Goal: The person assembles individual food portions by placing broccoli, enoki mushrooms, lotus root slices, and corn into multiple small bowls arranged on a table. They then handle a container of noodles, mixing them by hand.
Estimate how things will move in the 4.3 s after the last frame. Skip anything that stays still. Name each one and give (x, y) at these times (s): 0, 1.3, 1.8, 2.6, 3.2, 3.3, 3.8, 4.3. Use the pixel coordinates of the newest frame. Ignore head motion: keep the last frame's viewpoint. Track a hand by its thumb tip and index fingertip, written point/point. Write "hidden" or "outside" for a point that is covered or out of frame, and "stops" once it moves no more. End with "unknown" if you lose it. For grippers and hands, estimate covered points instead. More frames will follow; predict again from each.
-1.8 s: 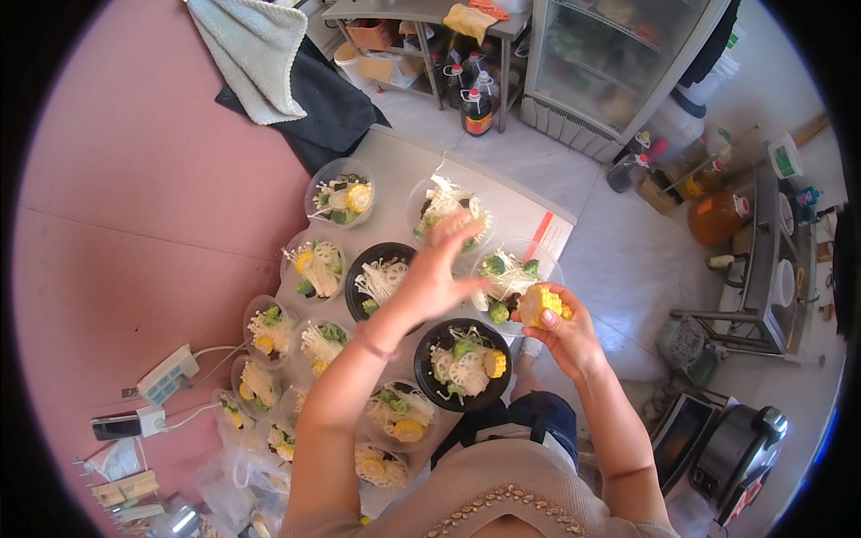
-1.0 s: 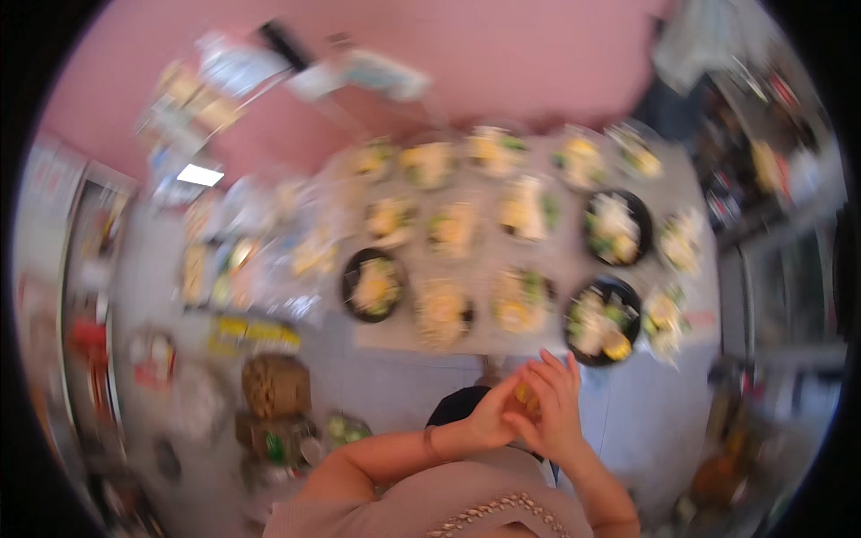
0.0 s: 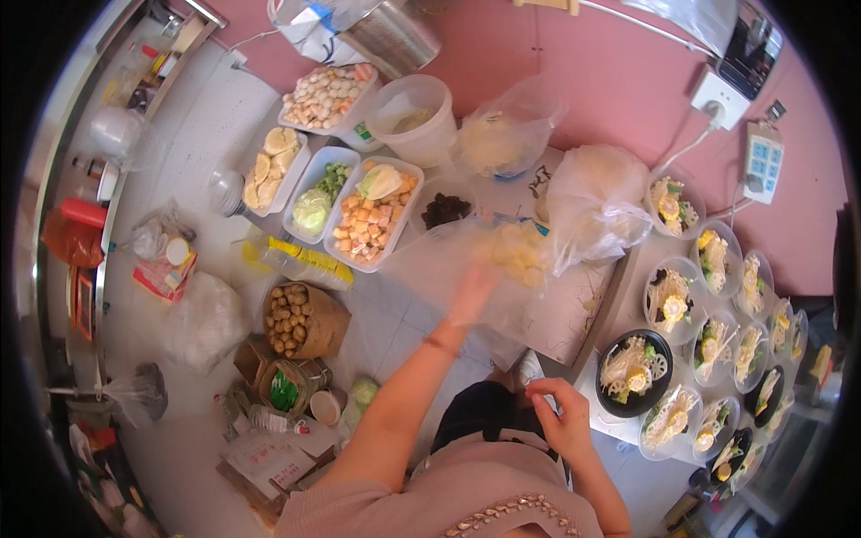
pale cabbage wedge: (379, 182) (392, 181) (424, 229) (517, 274) (529, 290) stops
left hand: (494, 277)/(487, 261) (390, 193)/(376, 156) (421, 245)/(411, 190) (374, 138)/(372, 143) (295, 164)/(296, 163) (278, 167)/(276, 165) (296, 86)/(306, 88) (310, 88)/(315, 90)
right hand: (536, 395)/(535, 385) (438, 275)/(437, 261) (412, 242)/(446, 220) (506, 284)/(537, 263) (480, 250)/(482, 245) (460, 224)/(460, 222) (387, 106)/(394, 111) (378, 122)/(376, 129)

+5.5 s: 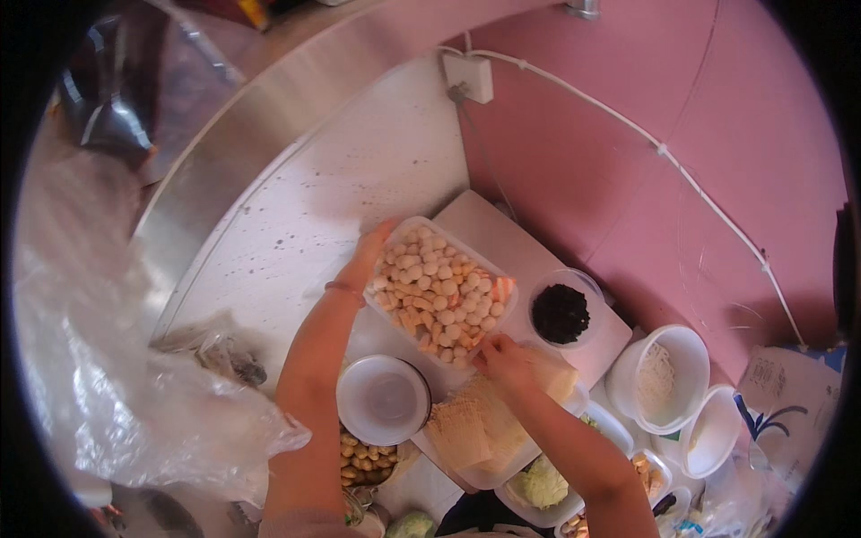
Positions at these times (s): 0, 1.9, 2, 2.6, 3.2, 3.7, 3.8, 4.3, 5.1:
left hand: (390, 219)/(397, 233) outside unknown
right hand: (483, 338)/(480, 346) outside outside unknown

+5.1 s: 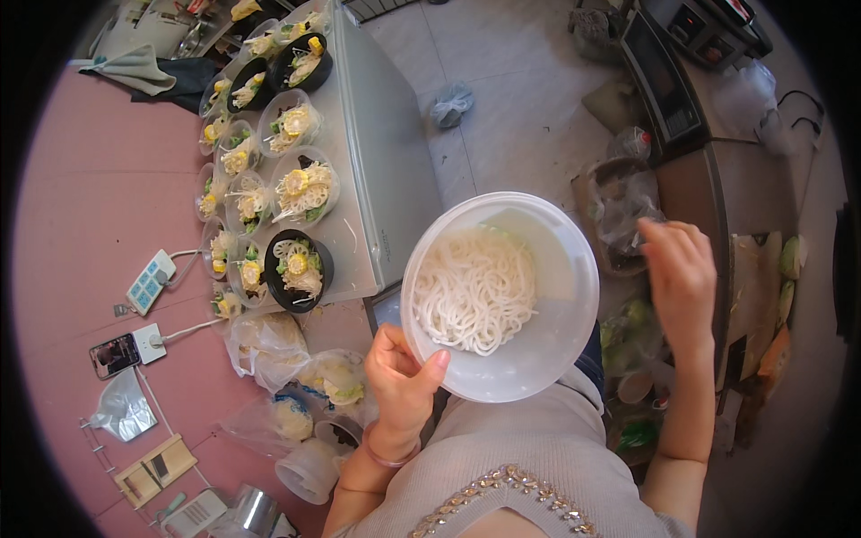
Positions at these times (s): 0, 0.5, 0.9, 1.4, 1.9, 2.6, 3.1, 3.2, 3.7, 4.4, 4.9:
white plastic tub of noodles: (500, 297) (513, 308) (508, 305) (527, 309) (523, 308) (526, 303) (518, 304) (518, 303) (514, 308) (524, 317) (506, 309)
white noodle strand: hidden hidden (576, 263) (598, 280) (591, 335) hidden hidden hidden hidden hidden hidden
white noodle strand: hidden hidden hidden hidden hidden hidden (566, 288) (575, 288) (684, 221) hidden hidden
left hand: (444, 350)/(416, 347) (461, 356)/(432, 354) (455, 354)/(429, 353) (473, 354)/(444, 353) (475, 351)/(445, 351) (479, 346)/(448, 346) (466, 350)/(437, 349) (466, 349)/(437, 347) (456, 354)/(430, 347) (461, 363)/(435, 357) (444, 361)/(415, 356)
right hand: (651, 254)/(647, 225) (542, 281)/(541, 276) (623, 270)/(622, 276) (639, 282)/(635, 286) (608, 337)/(602, 337) (571, 311)/(566, 301) (601, 307)/(602, 314) (621, 310)/(616, 315) (703, 253)/(709, 227) (558, 329)/(558, 326) (548, 329)/(546, 328)

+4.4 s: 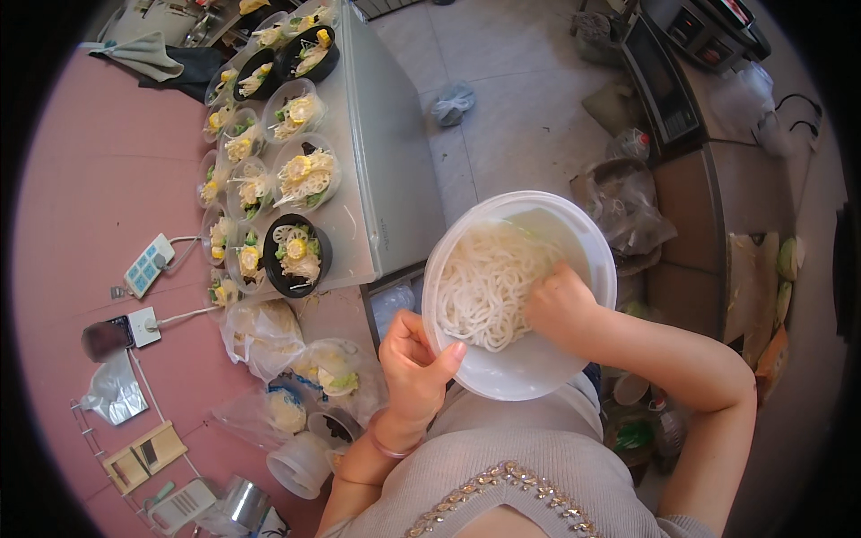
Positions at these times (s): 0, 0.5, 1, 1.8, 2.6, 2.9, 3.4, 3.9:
white plastic tub of noodles: (519, 296) (501, 288) (498, 282) (516, 282) (517, 283) (523, 282) (534, 294) (531, 294)
left hand: (457, 342)/(431, 336) (439, 339)/(411, 334) (432, 332)/(406, 327) (457, 334)/(425, 328) (456, 336)/(425, 330) (465, 335)/(434, 332) (471, 345)/(438, 339) (464, 353)/(431, 342)
right hand: (554, 316)/(553, 313) (544, 314)/(542, 313) (651, 253)/(643, 224) (462, 338)/(463, 330) (692, 229)/(693, 202) (603, 266)/(607, 254) (535, 276)/(532, 268) (459, 313)/(449, 300)

